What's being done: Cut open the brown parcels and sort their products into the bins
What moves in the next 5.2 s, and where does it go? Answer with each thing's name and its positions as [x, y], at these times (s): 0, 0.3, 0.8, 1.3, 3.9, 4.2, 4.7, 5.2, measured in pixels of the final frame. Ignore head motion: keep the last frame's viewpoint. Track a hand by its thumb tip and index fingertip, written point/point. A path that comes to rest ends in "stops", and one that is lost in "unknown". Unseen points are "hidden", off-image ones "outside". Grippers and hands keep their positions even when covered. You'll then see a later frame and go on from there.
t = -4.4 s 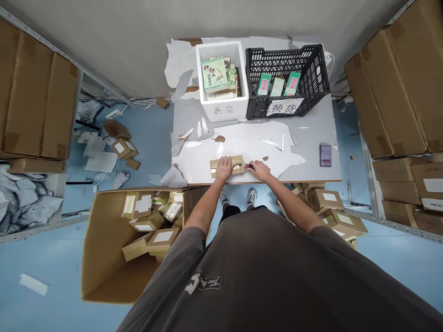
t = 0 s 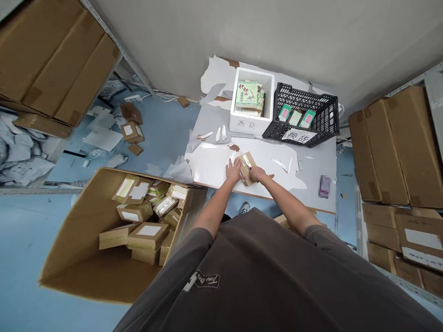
red and black utility knife: [250, 169] [261, 184] [264, 169] [265, 174] hidden [258, 160] [267, 180] [265, 176]
left hand: [248, 179]/[242, 160] [248, 179]/[242, 161] [248, 176]/[237, 164] [247, 181]/[250, 173] [250, 173]/[246, 166] [245, 180]/[241, 173] [247, 185]/[253, 181] [246, 188]/[249, 178]
right hand: [249, 180]/[251, 175] [259, 187]/[262, 190] [256, 169]/[263, 169] [262, 168]/[261, 172] unknown

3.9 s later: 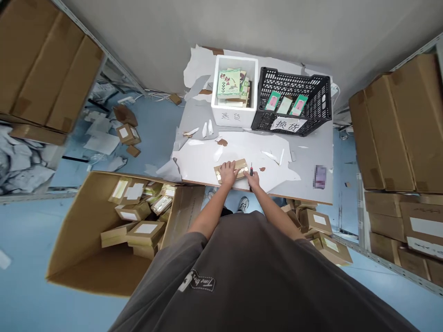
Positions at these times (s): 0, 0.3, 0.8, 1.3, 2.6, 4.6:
red and black utility knife: hidden [246, 153] [257, 174] [254, 170] [255, 177] [273, 179]
left hand: [237, 167]/[233, 161] [232, 175]/[229, 168] [235, 180]/[241, 175] [234, 183]/[237, 172] [236, 172]/[236, 162] [236, 171]/[234, 166]

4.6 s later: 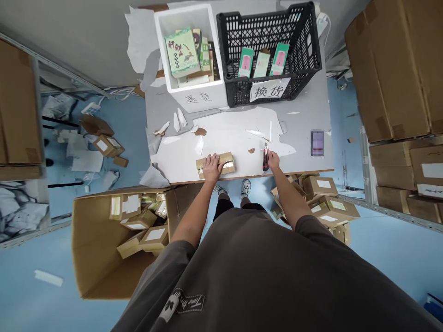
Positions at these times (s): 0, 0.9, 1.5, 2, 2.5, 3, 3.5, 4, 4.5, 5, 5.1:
small brown cardboard parcel: [216, 165] [194, 161] [187, 165] [190, 167] [191, 166] [190, 164] [192, 163] [189, 162] [191, 162] [180, 157] [179, 154]
green and pink product box: hidden hidden [189, 166] [189, 166] [189, 166] [189, 166] [189, 166] [189, 160] [192, 157] [199, 152] [209, 151]
left hand: [223, 162]/[219, 156] [192, 168]/[191, 159] [187, 176]/[193, 173] [195, 186]/[195, 178] [199, 184]/[198, 181] [199, 184]/[198, 182] [198, 184]/[197, 183] [199, 183]/[196, 181] [198, 181]/[192, 176] [191, 176]/[188, 170] [188, 176]/[186, 171]
right hand: [268, 149]/[266, 157] [198, 146]/[205, 142] unknown

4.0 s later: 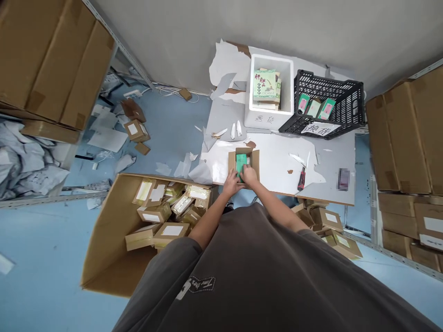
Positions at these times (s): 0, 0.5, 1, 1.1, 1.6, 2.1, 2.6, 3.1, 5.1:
small brown cardboard parcel: [243, 165] [244, 166] [238, 160] [239, 157] [246, 158] stops
green and pink product box: [242, 163] [243, 162] [260, 159] [269, 161] [272, 169] [274, 166] [276, 170] [284, 154] [279, 168]
left hand: [243, 186]/[241, 183] [242, 185]/[240, 178] [239, 178]/[239, 172] [237, 177]/[238, 172] [268, 187]/[268, 177] [275, 181]/[268, 168] [267, 179]/[269, 169] [275, 157]/[280, 140] [277, 168]/[280, 164]
right hand: [241, 172]/[243, 168] [235, 174]/[248, 158] [260, 168]/[272, 152] [268, 168]/[277, 155] [271, 173]/[272, 166] [279, 177]/[281, 166] [281, 177]/[279, 160] [282, 166]/[287, 154] [273, 174]/[275, 167]

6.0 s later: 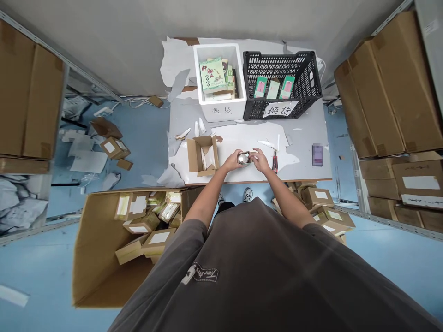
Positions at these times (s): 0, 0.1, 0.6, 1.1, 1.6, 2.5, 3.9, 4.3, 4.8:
green and pink product box: [244, 158] [243, 158] [243, 159] [245, 160] [243, 168] stops
light blue tumbler: [244, 158] [243, 158] [243, 158] [248, 149] [247, 129] [250, 121] [255, 113] [255, 121] [250, 119]
left hand: [243, 167]/[243, 153] [244, 167]/[243, 153] [243, 167]/[245, 154] [248, 167]/[244, 147] [247, 151]/[240, 126] [255, 150]/[239, 103] [263, 150]/[239, 98] [260, 152]/[243, 104] [259, 153]/[239, 101]
right hand: [249, 158]/[248, 154] [246, 159]/[247, 156] [238, 163]/[242, 156] [248, 148]/[255, 142] [253, 136]/[257, 116] [246, 144]/[253, 103] [248, 142]/[258, 100] [246, 148]/[254, 106] [246, 147]/[252, 107]

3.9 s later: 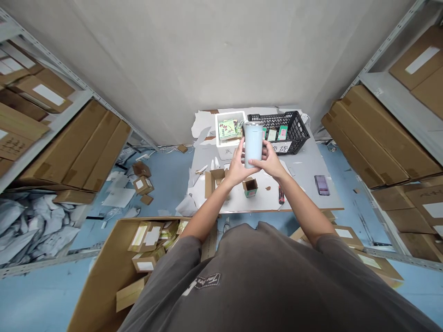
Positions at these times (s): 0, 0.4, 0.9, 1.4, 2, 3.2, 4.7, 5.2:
light blue tumbler: [253, 145] [254, 150] [251, 149] [251, 156] [253, 166] [251, 178] [250, 185] hidden
left hand: [261, 168]/[243, 137] [259, 170]/[245, 140] [259, 171]/[243, 139] [257, 171]/[242, 143] [249, 158]/[244, 141] [253, 176]/[253, 168] [248, 184]/[247, 181] [249, 192]/[249, 184]
right hand: [249, 161]/[255, 138] [248, 166]/[253, 142] [248, 165]/[252, 142] [249, 168]/[254, 145] [248, 176]/[253, 156] [256, 185]/[256, 181] [255, 185]/[256, 179] [252, 191]/[250, 187]

